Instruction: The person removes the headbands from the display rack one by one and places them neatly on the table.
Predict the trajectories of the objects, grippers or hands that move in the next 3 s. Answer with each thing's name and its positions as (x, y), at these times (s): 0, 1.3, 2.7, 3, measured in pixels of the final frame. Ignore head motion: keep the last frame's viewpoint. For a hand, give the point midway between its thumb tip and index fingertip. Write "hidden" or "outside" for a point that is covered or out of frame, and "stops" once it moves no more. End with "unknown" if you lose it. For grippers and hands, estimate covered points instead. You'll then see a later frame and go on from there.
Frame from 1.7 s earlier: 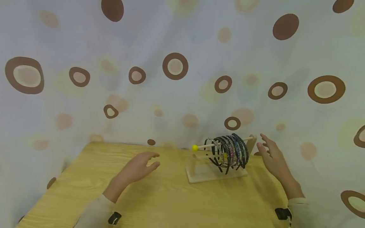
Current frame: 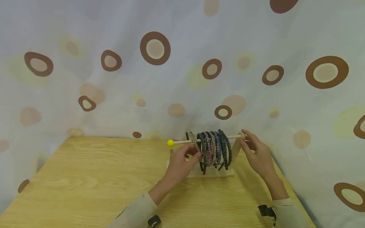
thin black toothed headband: (193, 143) (161, 139) (95, 149) (98, 149)
left hand: (204, 151) (150, 133) (93, 137) (93, 138)

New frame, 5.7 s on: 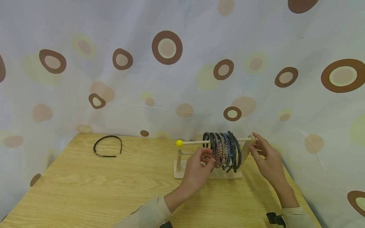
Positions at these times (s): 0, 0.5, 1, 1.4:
wide black comb headband: (209, 150) (204, 140) (200, 131) (187, 123)
left hand: (217, 154) (211, 149) (201, 142) (188, 137)

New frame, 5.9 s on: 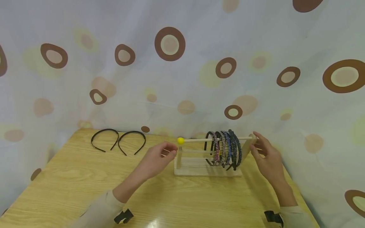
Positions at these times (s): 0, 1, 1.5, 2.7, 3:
pink beaded headband: (213, 149) (212, 149) (211, 149) (180, 128) (168, 125)

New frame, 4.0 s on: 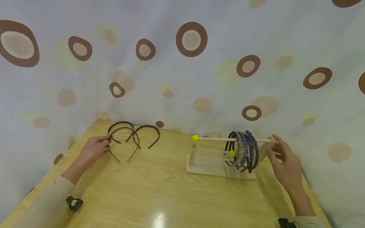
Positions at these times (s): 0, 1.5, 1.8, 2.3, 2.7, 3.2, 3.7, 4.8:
silver beaded toothed headband: (235, 149) (235, 149) (235, 149) (235, 149) (235, 149) (235, 149) (230, 148) (204, 127)

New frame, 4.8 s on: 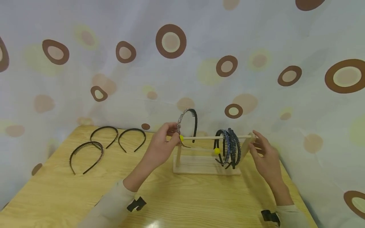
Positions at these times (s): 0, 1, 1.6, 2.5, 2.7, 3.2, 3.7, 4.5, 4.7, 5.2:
silver beaded toothed headband: (188, 127) (134, 151) (124, 159) (126, 162) stops
blue beaded headband: (224, 146) (224, 146) (224, 146) (224, 146) (224, 146) (224, 146) (224, 146) (223, 145) (221, 142) (216, 135)
left hand: (183, 129) (131, 142) (119, 149) (128, 141) (143, 145) (191, 156) (230, 151) (232, 148) (231, 145) (220, 138)

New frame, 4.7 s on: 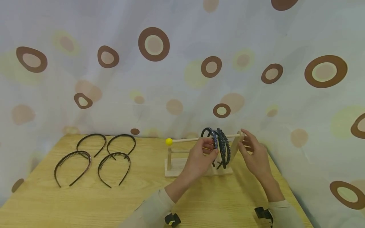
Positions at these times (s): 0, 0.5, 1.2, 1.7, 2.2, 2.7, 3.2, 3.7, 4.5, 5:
blue beaded headband: (210, 142) (204, 135) (184, 130) (155, 120) (144, 130) (151, 141) (150, 145) (150, 148) stops
left hand: (219, 144) (208, 138) (179, 127) (144, 111) (137, 121) (148, 129) (148, 132) (151, 133) (205, 152) (234, 151)
right hand: (242, 135) (242, 137) (243, 138) (242, 137) (245, 137) (251, 137) stops

